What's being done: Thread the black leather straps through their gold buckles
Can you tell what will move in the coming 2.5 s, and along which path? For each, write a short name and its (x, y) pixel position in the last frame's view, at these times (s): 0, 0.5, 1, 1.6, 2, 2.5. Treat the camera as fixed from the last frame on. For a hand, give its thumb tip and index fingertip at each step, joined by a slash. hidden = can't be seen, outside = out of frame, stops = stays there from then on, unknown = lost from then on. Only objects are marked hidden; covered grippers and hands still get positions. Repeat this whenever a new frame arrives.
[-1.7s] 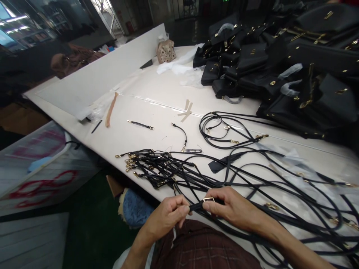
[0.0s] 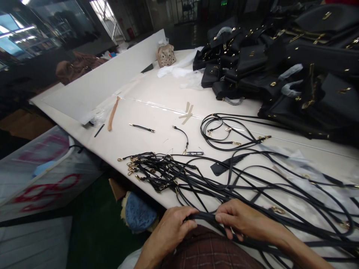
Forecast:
black leather strap with gold buckle: (208, 217) (212, 217) (204, 219) (203, 215) (202, 223) (201, 214)
left hand: (195, 225)/(201, 220) (206, 223)/(207, 216) (205, 227)/(208, 223) (201, 222)/(204, 209) (199, 222)/(199, 223) (198, 218)/(201, 214)
right hand: (215, 216)/(224, 232) (220, 217)/(232, 227) (211, 221)/(219, 224) (210, 216)/(219, 219) (207, 230)/(214, 238) (205, 211)/(214, 215)

